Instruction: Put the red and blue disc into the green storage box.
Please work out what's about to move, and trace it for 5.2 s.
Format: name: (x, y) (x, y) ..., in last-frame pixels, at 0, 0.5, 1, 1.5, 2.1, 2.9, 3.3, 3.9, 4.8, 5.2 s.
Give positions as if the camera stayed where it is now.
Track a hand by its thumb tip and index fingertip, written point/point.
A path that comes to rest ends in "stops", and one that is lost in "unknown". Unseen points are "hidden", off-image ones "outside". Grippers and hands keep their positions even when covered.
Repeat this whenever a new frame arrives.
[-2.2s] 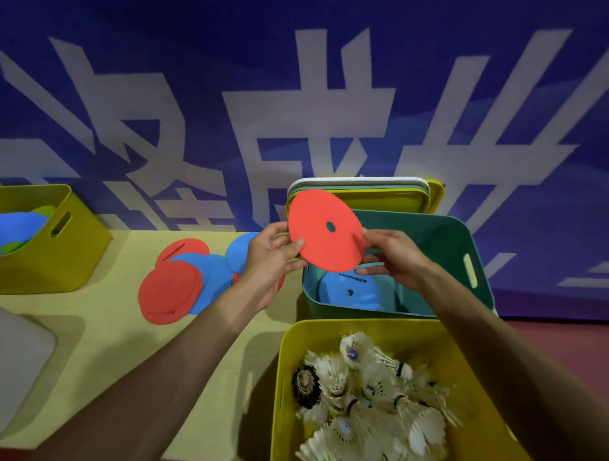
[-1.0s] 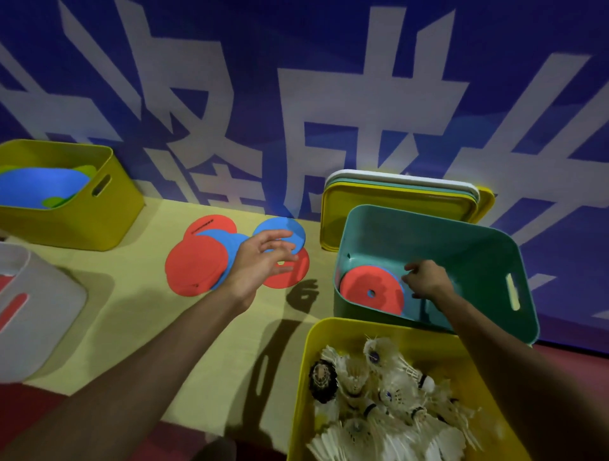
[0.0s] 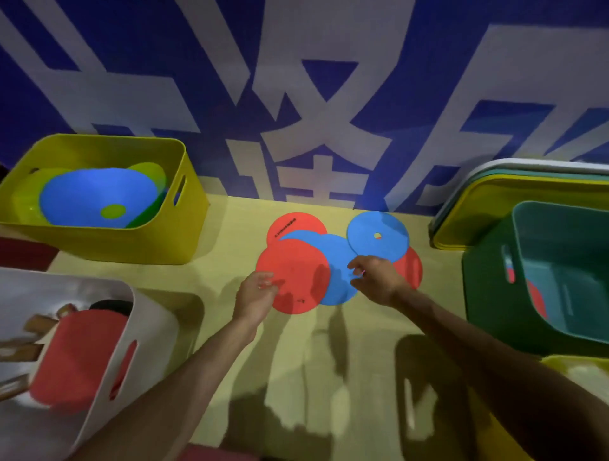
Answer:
red flat disc: (292, 273) (291, 271) (274, 277) (246, 295) (332, 275) (491, 245) (508, 250) outside (544, 292) (535, 301)
red flat disc: hidden hidden (307, 281) (290, 278) (424, 264) outside (562, 302) outside outside hidden
left hand: (278, 288)/(276, 276) (280, 282)/(256, 267) (252, 293)/(251, 280) (232, 306)/(228, 294) (322, 279)/(314, 267) (474, 247)/(454, 234) (484, 251)/(471, 238) (603, 244)/(599, 229) (550, 263)/(554, 257) (520, 257)/(518, 251)
right hand: (354, 280)/(350, 267) (326, 304)/(332, 285) (316, 294)/(331, 286) (328, 277)/(325, 270) (437, 242)/(428, 232) outside/(606, 258) (561, 285)/(547, 280) outside/(603, 257) (572, 280)/(558, 273) (582, 289)/(569, 280)

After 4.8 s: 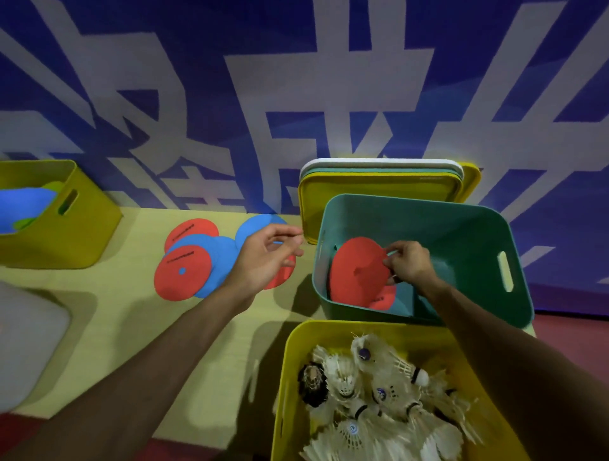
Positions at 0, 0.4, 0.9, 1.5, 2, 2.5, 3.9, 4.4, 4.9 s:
red flat disc: (360, 272) (364, 284) stops
red flat disc: (183, 272) (183, 272) (183, 272) (183, 272) (183, 272) (148, 279) (216, 215) (270, 224) (280, 223)
blue flat disc: (221, 261) (221, 261) (221, 261) (221, 261) (221, 261) (205, 265) (288, 212) (351, 239) (352, 286)
left hand: (298, 238)/(302, 234) (279, 236)/(284, 232) (200, 234)/(207, 228) (155, 267)/(153, 258) (165, 282)/(160, 261) (127, 294)/(130, 281) (200, 243)/(193, 229) (251, 249)/(243, 233) (260, 248)/(250, 230)
right hand: (392, 261)/(383, 255) (397, 268)/(396, 261) (299, 208)/(298, 196) (209, 272)/(214, 263) (209, 273)/(214, 265) (193, 267)/(216, 254) (356, 205)/(358, 196) (401, 244)/(400, 236) (387, 269)/(386, 268)

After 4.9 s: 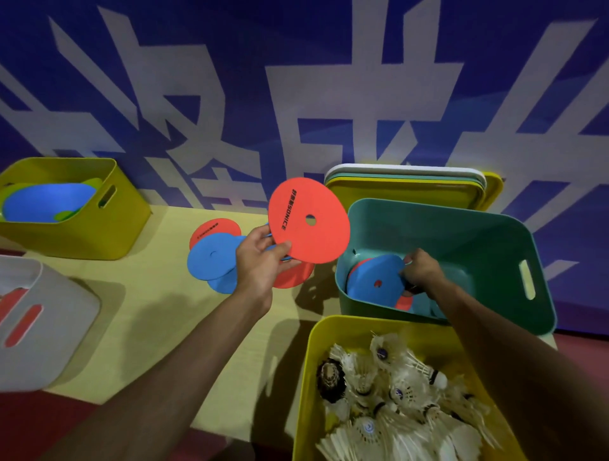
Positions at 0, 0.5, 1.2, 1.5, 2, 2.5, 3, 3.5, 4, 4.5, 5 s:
red flat disc: (309, 221) (358, 227) (403, 261) (384, 274) (388, 285) stops
blue flat disc: (377, 282) (412, 305) (412, 305) (412, 305) hidden hidden hidden hidden hidden hidden hidden
blue flat disc: (213, 256) (213, 256) (213, 256) (213, 256) (213, 256) (213, 256) (213, 256) (213, 256) (193, 256) (171, 234) (245, 223)
blue flat disc: (225, 282) (225, 282) (225, 282) (225, 282) (225, 282) (225, 282) (225, 282) (225, 282) (223, 264) (214, 243) (306, 211)
left hand: (289, 243)/(280, 226) (331, 245)/(328, 230) (337, 247)/(336, 233) (310, 245)/(310, 231) (291, 245)/(293, 233) (200, 264)/(207, 256) (182, 279)/(179, 274) (209, 269)/(189, 262) (178, 269)/(170, 258) (156, 251)/(144, 240) (228, 242)/(212, 229)
right hand: (407, 273)/(406, 272) (401, 225)/(393, 233) (441, 263)/(438, 248) (419, 276)/(409, 258) (418, 253)/(411, 245) (269, 230)/(272, 221) (247, 279)/(254, 272) (236, 282)/(260, 274) (239, 283)/(250, 267) (250, 239)/(246, 228) (353, 213)/(347, 197)

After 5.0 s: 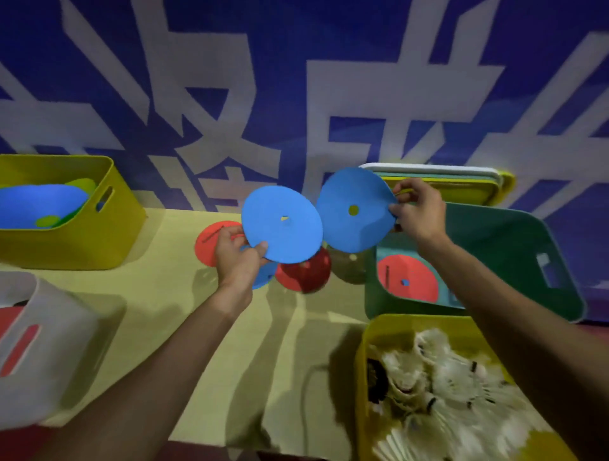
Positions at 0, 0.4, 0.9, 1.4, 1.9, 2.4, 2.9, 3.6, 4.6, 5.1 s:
blue flat disc: (283, 223) (339, 215) (362, 209) (413, 208) (448, 229) (425, 272) (417, 281) stops
blue flat disc: (354, 210) (443, 236) (407, 271) (431, 283) (431, 283) (431, 283) hidden hidden hidden hidden
blue flat disc: (264, 271) (264, 271) (264, 271) (264, 271) (264, 271) (264, 271) (264, 271) (264, 271) (246, 258) (206, 260)
left hand: (265, 244)/(249, 230) (329, 232)/(310, 219) (349, 225)/(331, 210) (393, 223)/(376, 208) (417, 240)/(404, 225) (396, 242)/(399, 232) (365, 242)/(368, 232) (240, 251)/(243, 242) (232, 272)/(229, 258) (192, 267)/(190, 254)
right hand: (395, 212)/(393, 195) (479, 233)/(479, 219) (436, 265)/(429, 254) (445, 227)/(432, 238) (482, 241)/(478, 227) (460, 272)/(447, 257) (453, 269)/(447, 261) (323, 219)/(317, 213) (289, 264)/(297, 256) (284, 256)/(291, 243)

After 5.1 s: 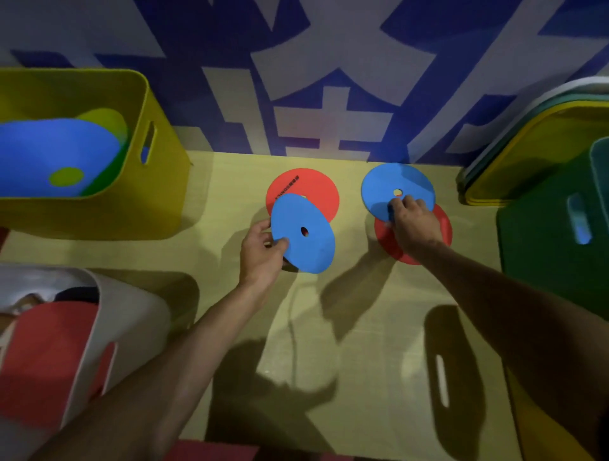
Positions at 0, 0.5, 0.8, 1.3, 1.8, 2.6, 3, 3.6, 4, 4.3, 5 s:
blue flat disc: (304, 232) (316, 248) (364, 230) (589, 180) outside outside outside (600, 254) (607, 256) stops
blue flat disc: (398, 192) (400, 193) (468, 212) outside outside outside outside hidden hidden hidden hidden
left hand: (285, 240)/(276, 222) (296, 252)/(284, 233) (346, 241)/(326, 217) (556, 202)/(521, 167) outside outside outside outside outside (539, 217)/(543, 204) (396, 229)/(373, 220)
right hand: (390, 219)/(396, 201) (407, 211)/(401, 198) (500, 182)/(477, 165) outside outside outside outside outside outside outside (487, 212)/(475, 203)

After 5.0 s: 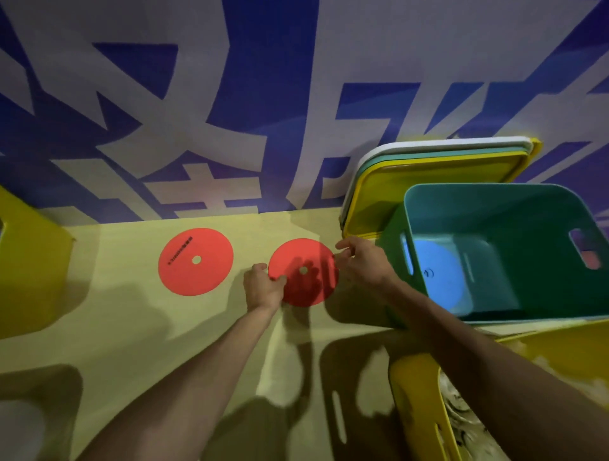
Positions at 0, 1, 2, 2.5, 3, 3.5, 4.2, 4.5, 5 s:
red flat disc: (304, 272) (218, 297) (80, 357) (114, 337) (302, 263) (395, 248) (445, 241) (490, 221) (487, 234)
red flat disc: (196, 260) (196, 260) (188, 262) (192, 269) (415, 233) (475, 268) (465, 287) stops
left hand: (285, 276)/(267, 269) (196, 306)/(186, 299) (57, 383)/(35, 377) (105, 359)/(79, 356) (296, 290)/(271, 278) (391, 274)/(371, 256) (439, 267)/(417, 246) (500, 249)/(492, 229) (481, 252)/(475, 232)
right hand: (343, 255)/(337, 247) (289, 270)/(289, 262) (215, 266)/(233, 251) (222, 248)/(216, 233) (464, 218)/(468, 203) (511, 255)/(501, 241) (479, 258)/(468, 251) (534, 228)/(524, 231) (552, 246)/(557, 228)

